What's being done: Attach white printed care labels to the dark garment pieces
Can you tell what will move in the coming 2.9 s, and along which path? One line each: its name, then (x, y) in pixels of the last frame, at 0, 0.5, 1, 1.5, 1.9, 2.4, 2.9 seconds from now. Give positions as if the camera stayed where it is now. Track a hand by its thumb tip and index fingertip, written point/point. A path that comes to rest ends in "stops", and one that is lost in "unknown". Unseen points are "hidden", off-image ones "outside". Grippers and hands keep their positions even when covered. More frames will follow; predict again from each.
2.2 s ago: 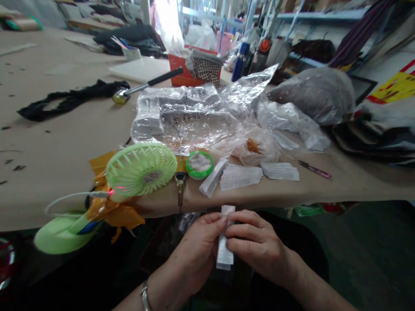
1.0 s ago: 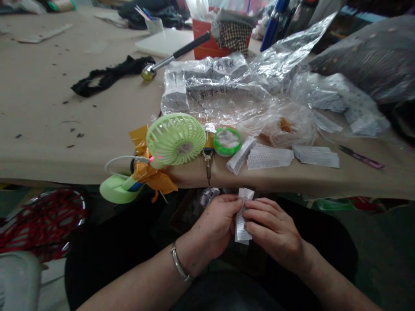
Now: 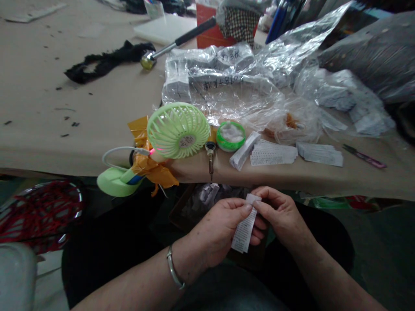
bunch of white care labels: (245, 225) (239, 230) (233, 224) (227, 224) (217, 220) (212, 198) (210, 196)
left hand: (257, 206)/(265, 218) (255, 218)/(256, 234) (249, 209)/(250, 223) (242, 208)/(244, 218) (229, 206)/(233, 219) (209, 190)/(215, 193) (207, 185)/(213, 191)
right hand: (253, 202)/(255, 205) (254, 227)/(235, 209) (245, 209)/(238, 190) (241, 207)/(235, 189) (225, 198)/(229, 203) (216, 189)/(216, 195) (216, 185)/(215, 190)

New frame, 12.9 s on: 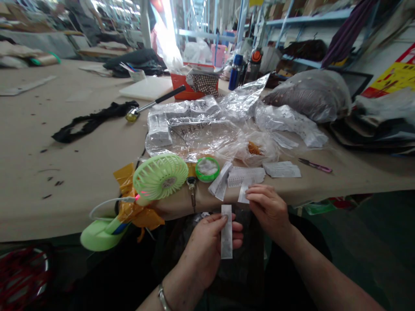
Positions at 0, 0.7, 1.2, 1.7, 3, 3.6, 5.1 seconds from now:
bunch of white care labels: (226, 232) (233, 235) (229, 243) (231, 241) (222, 264) (221, 267) (198, 233)
left hand: (232, 216)/(236, 217) (239, 222)/(243, 222) (238, 227)/(236, 229) (236, 227)/(240, 228) (227, 241)/(235, 252) (229, 244)/(235, 265) (202, 233)/(209, 236)
right hand: (249, 202)/(244, 205) (238, 246)/(235, 250) (275, 193)/(277, 177) (262, 229)/(256, 230) (231, 245)/(220, 225) (225, 253)/(214, 244) (202, 224)/(205, 228)

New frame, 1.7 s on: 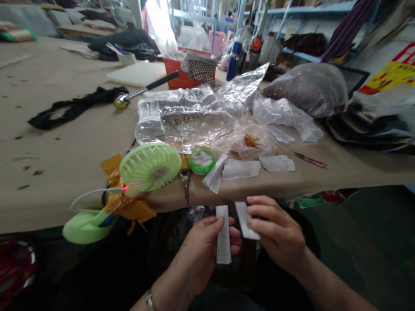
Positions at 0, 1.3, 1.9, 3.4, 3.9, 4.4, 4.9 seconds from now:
bunch of white care labels: (223, 234) (213, 257) (212, 260) (190, 227) (187, 224) (187, 224) (189, 234)
left hand: (229, 220)/(233, 222) (219, 235)/(227, 245) (221, 238)/(227, 257) (194, 227)/(201, 230) (185, 215)/(191, 216) (184, 211)/(190, 214) (187, 223)/(194, 224)
right hand: (255, 222)/(249, 223) (223, 239)/(212, 219) (217, 247)/(206, 237) (193, 218)/(197, 222) (193, 211)/(193, 216) (192, 209)/(193, 213) (199, 221)/(196, 217)

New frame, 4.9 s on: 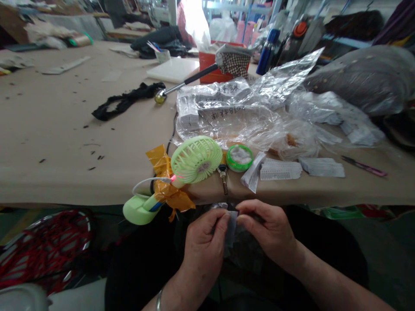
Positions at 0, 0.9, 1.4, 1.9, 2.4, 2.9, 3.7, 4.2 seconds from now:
bunch of white care labels: hidden (263, 216) (259, 219) (268, 226) (267, 230) (262, 234) (256, 235) (263, 240)
left hand: (227, 216)/(234, 219) (267, 203)/(267, 206) (260, 207)/(262, 207) (274, 212)/(277, 214) (280, 213)/(277, 215) (271, 215)/(268, 220) (263, 216)/(262, 218) (271, 225)/(277, 228)
right hand: (240, 216)/(237, 212) (278, 235)/(267, 234) (277, 190)/(272, 186) (274, 234)/(269, 240) (277, 235)/(271, 234) (317, 193)/(315, 180) (267, 251)/(257, 254) (275, 244)/(271, 250)

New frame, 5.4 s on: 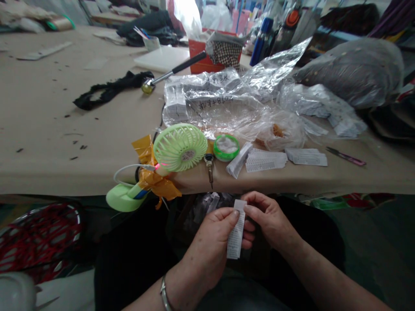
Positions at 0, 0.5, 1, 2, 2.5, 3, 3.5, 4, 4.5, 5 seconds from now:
bunch of white care labels: (237, 230) (230, 235) (227, 236) (214, 206) (211, 202) (211, 201) (214, 210) hidden hidden hidden
white care label: hidden hidden hidden hidden hidden hidden hidden (240, 168) (241, 202) (243, 206)
left hand: (243, 210)/(250, 219) (239, 218)/(243, 226) (239, 218)/(242, 224) (220, 206)/(227, 211) (209, 195)/(215, 198) (209, 193)/(215, 196) (212, 202)/(217, 200) (220, 206)/(223, 207) (248, 188)/(250, 190) (247, 193)/(252, 196)
right hand: (245, 207)/(244, 209) (237, 212)/(236, 211) (236, 218)/(228, 206) (219, 201)/(220, 204) (216, 194)/(215, 198) (216, 191)/(215, 196) (227, 198)/(223, 196) (243, 182)/(239, 180) (259, 196)/(251, 189) (261, 179)/(257, 181)

